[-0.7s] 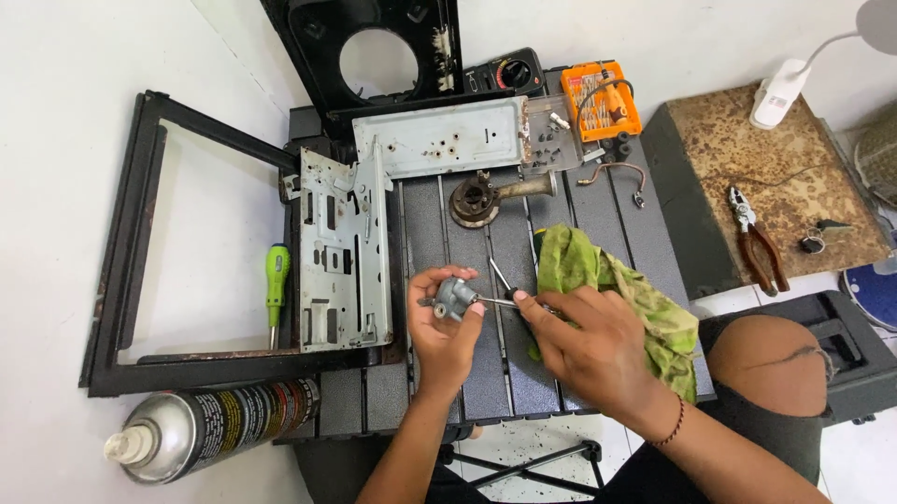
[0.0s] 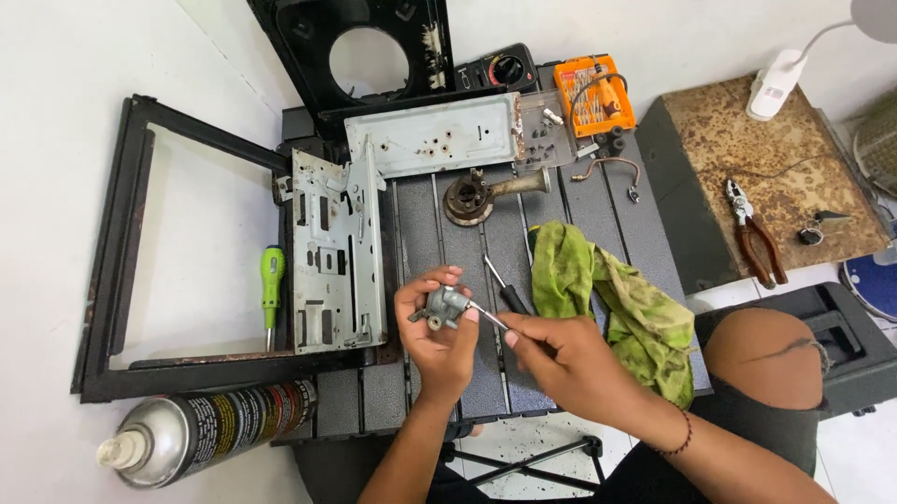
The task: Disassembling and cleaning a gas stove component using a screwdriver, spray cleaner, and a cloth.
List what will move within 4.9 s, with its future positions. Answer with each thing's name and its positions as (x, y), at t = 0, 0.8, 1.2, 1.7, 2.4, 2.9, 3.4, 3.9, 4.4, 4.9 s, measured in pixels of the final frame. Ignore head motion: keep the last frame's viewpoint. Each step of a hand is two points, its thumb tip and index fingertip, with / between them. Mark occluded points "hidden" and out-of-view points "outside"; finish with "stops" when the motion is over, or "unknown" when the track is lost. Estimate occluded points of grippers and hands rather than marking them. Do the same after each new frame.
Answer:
small gray metal gas valve: (444, 305) (448, 314) (446, 313) (447, 312) (452, 302) (460, 305) (466, 304) (459, 297) stops
thin screwdriver with silver shaft: (505, 326) (507, 334) (505, 330) (503, 321) (508, 317) (515, 317) (514, 311) (506, 316) (491, 343) (514, 317)
left hand: (468, 309)/(439, 290) (471, 318)/(441, 303) (469, 316)/(440, 302) (469, 313)/(442, 296) (476, 305)/(446, 287) (489, 310)/(453, 296) (491, 311)/(461, 294) (459, 305)/(442, 296) (461, 319)/(435, 308) (485, 309)/(457, 292)
right hand: (508, 340)/(484, 314) (510, 345)/(488, 328) (511, 340)/(497, 340) (522, 337)/(502, 314) (522, 334)/(503, 306) (528, 323)/(510, 322) (558, 343)/(520, 306) (519, 331)/(492, 313) (498, 351)/(481, 362) (519, 332)/(504, 311)

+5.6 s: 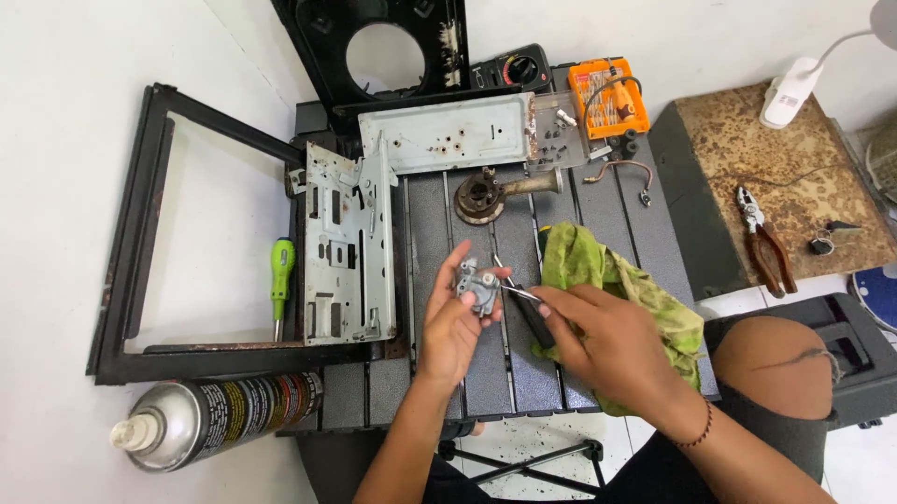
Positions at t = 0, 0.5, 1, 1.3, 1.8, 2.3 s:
small gray metal gas valve: (476, 287) (472, 289) (473, 295) (476, 296) (480, 301) (487, 304)
thin screwdriver with silver shaft: (534, 297) (531, 309) (526, 317) (529, 318) (534, 318) (542, 316)
left hand: (477, 295)/(472, 252) (492, 310)/(479, 259) (503, 305)/(481, 279) (504, 305)/(482, 278) (508, 307)/(485, 279) (516, 307)/(497, 288)
right hand: (546, 310)/(532, 294) (539, 325)/(530, 315) (535, 326)/(522, 344) (537, 325)/(524, 347) (550, 323)/(520, 333) (550, 321)/(545, 344)

